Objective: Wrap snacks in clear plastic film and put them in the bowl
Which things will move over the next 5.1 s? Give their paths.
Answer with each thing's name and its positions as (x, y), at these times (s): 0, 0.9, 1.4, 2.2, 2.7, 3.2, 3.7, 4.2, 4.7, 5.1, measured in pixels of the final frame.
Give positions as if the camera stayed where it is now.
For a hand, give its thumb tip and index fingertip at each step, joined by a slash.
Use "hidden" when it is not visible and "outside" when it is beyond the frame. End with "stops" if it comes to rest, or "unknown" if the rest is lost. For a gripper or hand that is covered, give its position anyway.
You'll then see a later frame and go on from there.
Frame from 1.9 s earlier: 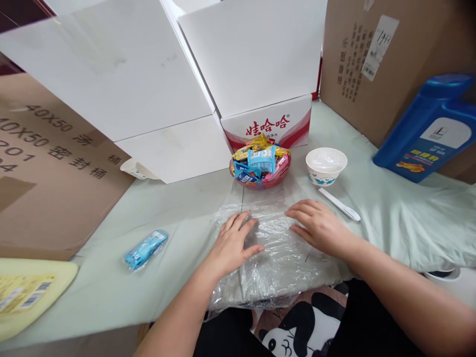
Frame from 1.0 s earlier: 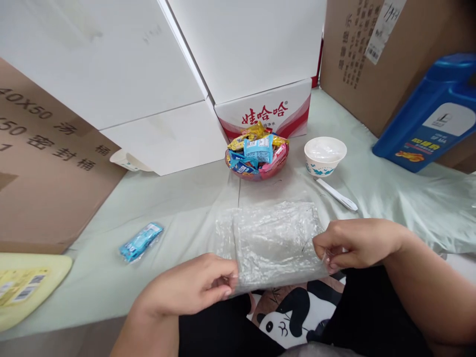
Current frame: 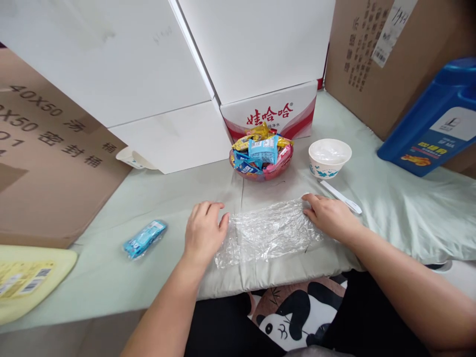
clear plastic film sheet: (268, 234) (269, 223) (266, 220) (272, 222) (312, 273) (298, 238) (290, 239) (285, 230) stops
left hand: (229, 215)/(229, 210) (236, 230)/(235, 216) (221, 247)/(223, 250) (232, 216)/(232, 210) (284, 286)/(305, 270) (284, 295)/(307, 268) (285, 269)/(287, 251) (272, 241)/(279, 242) (271, 236)/(277, 225) (278, 239)/(284, 233)
right hand: (307, 209)/(304, 200) (302, 243)/(294, 208) (315, 229)/(313, 235) (310, 210)/(313, 211) (338, 294)/(322, 290) (292, 208)/(286, 200) (288, 230)/(280, 219) (291, 256)/(282, 239) (291, 224)/(285, 215) (285, 229)/(281, 226)

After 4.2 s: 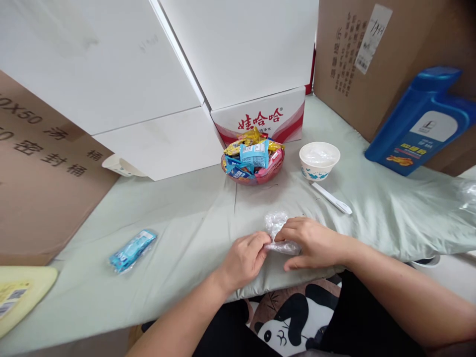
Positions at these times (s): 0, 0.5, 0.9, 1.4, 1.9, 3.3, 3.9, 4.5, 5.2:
clear plastic film wrapper: (133, 252) (133, 252) (133, 252) (133, 252) (133, 252) (269, 225) (267, 224) (275, 226) (269, 222)
blue snack packets: (133, 251) (133, 251) (133, 251) (133, 251) (133, 251) (270, 228) (270, 227) (276, 228) (280, 222)
left hand: (265, 247)/(272, 246) (265, 241)/(270, 229) (271, 244)/(278, 237) (266, 243)/(272, 241) (261, 245)/(267, 239) (256, 221)/(259, 215) (275, 240)/(279, 239) (266, 232)/(275, 231) (248, 220)/(254, 218)
right hand: (285, 260)/(276, 244) (285, 228)/(278, 218) (278, 233)/(274, 230) (287, 223)/(280, 227) (307, 155)/(311, 156) (300, 218)/(283, 213) (282, 243)/(269, 218) (297, 220)/(290, 222) (294, 224)/(287, 217)

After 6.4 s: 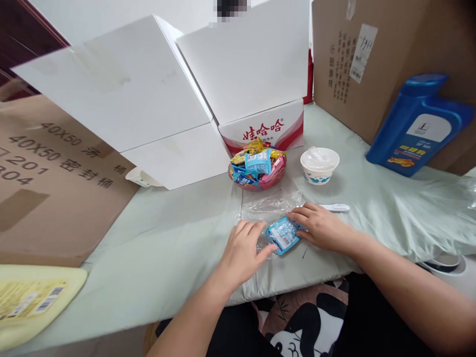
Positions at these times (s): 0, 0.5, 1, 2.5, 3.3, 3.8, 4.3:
clear plastic film wrapper: (271, 220) (274, 243) (282, 250) (281, 240) (276, 239) (274, 247) (283, 240)
blue snack packets: (284, 234) (286, 233) (286, 232) (250, 156) stops
left hand: (266, 237)/(266, 228) (285, 317)/(282, 307) (282, 240)/(273, 227) (268, 237)/(271, 226) (236, 283)/(239, 287) (235, 240)/(230, 241) (262, 248)/(263, 239)
right hand: (298, 231)/(287, 218) (311, 272)/(307, 261) (297, 235)/(289, 215) (300, 252)/(290, 220) unknown

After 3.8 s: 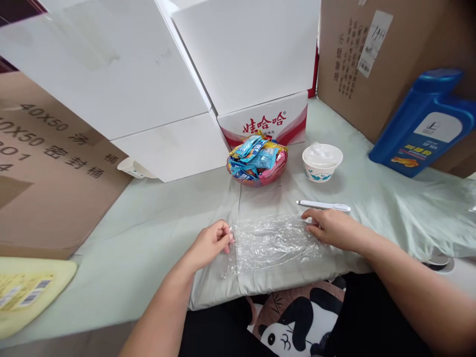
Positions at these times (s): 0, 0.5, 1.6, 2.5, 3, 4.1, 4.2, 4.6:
clear plastic film wrapper: (272, 244) (281, 237) (275, 229) (281, 232) (298, 252) (286, 239) (281, 238) (281, 240)
left hand: (232, 236)/(227, 237) (259, 245)/(261, 235) (232, 258)/(233, 262) (259, 244)/(264, 235) (297, 303)/(307, 264) (288, 275)/(290, 253) (281, 260)/(282, 249) (282, 255)/(279, 250)
right hand: (309, 226)/(303, 219) (306, 216)/(307, 214) (321, 227)/(312, 232) (317, 224)/(317, 226) (346, 271)/(305, 263) (285, 235)/(277, 226) (285, 237)/(276, 225) (291, 276)/(274, 235)

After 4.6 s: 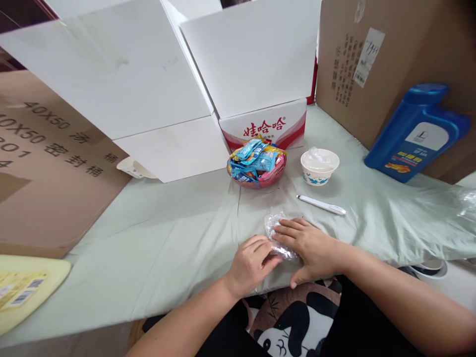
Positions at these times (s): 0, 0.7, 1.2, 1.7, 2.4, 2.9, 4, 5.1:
clear plastic film wrapper: (279, 241) (282, 232) (274, 235) (308, 164) hidden hidden hidden hidden
white paper bowl with teal pattern: (320, 167) (320, 167) (320, 167) (320, 167) (321, 137) (323, 130) hidden hidden
red bowl of snack packets: (257, 165) (257, 165) (257, 165) (257, 165) (257, 165) (262, 169) (328, 129) (331, 128)
left hand: (279, 256)/(276, 251) (278, 263)/(281, 246) (273, 252)/(277, 240) (269, 249)/(273, 242) (265, 250)/(272, 243) (263, 251)/(271, 244) (265, 252)/(273, 243) (265, 253)/(275, 243)
right hand: (288, 277)/(272, 236) (289, 229)/(284, 220) (279, 242)/(270, 230) (312, 174)/(301, 169) (318, 147)/(315, 138) (289, 182)/(290, 172) (288, 171)/(282, 162) (328, 145)/(336, 145)

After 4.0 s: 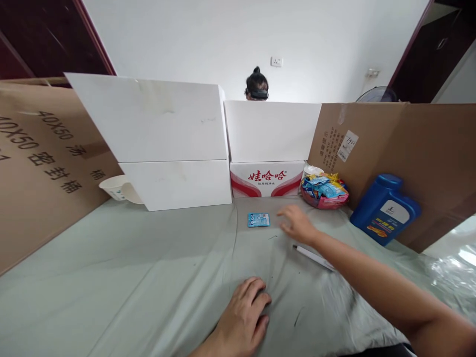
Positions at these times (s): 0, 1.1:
right hand: (287, 220)/(282, 210) (322, 201)/(327, 202)

